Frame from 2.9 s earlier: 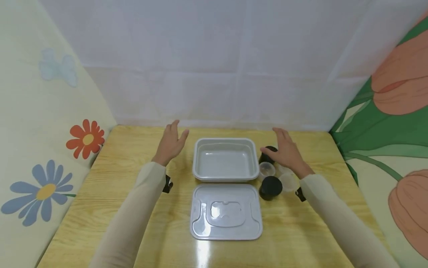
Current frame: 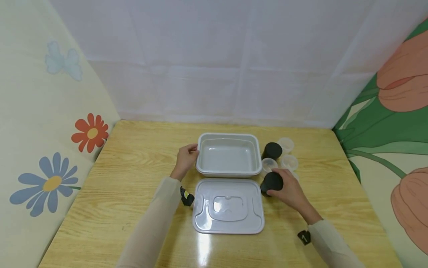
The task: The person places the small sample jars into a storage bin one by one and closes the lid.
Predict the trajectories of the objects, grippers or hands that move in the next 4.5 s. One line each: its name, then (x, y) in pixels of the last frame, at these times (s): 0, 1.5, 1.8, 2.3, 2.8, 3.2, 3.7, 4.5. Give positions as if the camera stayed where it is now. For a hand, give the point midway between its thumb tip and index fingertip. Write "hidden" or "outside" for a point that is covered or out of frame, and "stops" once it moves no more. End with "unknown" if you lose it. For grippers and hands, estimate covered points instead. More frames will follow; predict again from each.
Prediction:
black sample jar: (272, 183) (267, 156) (257, 152) (236, 143) (223, 145) (216, 146) (213, 148) (213, 149)
right hand: (263, 180) (256, 155) (246, 148) (225, 139) (213, 142) (207, 143) (204, 146) (214, 143)

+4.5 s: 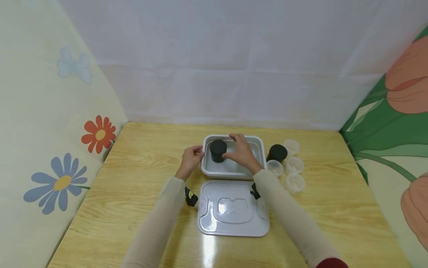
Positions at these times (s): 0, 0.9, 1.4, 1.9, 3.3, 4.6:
right hand: (219, 145) (244, 153) (261, 162) (280, 169) (290, 183) (288, 180)

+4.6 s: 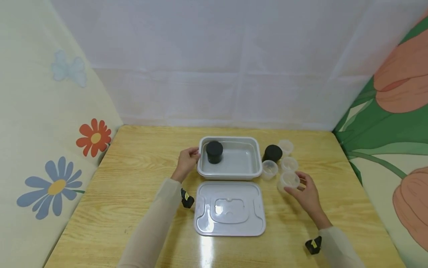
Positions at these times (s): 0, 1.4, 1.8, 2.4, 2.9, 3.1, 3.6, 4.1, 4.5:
clear plastic sample jar: (289, 181) (270, 164) (255, 160) (238, 158) (226, 160) (223, 162) (217, 163) (212, 164) (211, 164)
right hand: (284, 179) (264, 164) (249, 159) (231, 157) (219, 160) (217, 162) (210, 164) (205, 164) (205, 164)

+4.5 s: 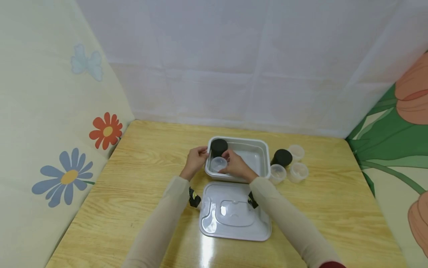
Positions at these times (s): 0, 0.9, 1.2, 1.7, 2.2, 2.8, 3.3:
right hand: (213, 165) (215, 163) (218, 162) (227, 157) (244, 155) (264, 159) (273, 165)

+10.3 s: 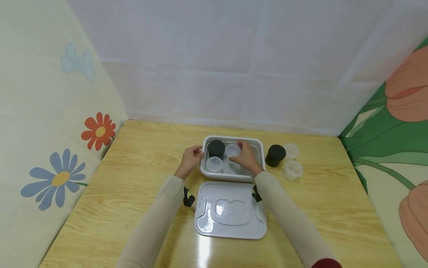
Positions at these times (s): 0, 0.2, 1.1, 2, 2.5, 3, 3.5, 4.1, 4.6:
right hand: (226, 150) (227, 150) (244, 151) (274, 155) (284, 159) (287, 162) (286, 164) stops

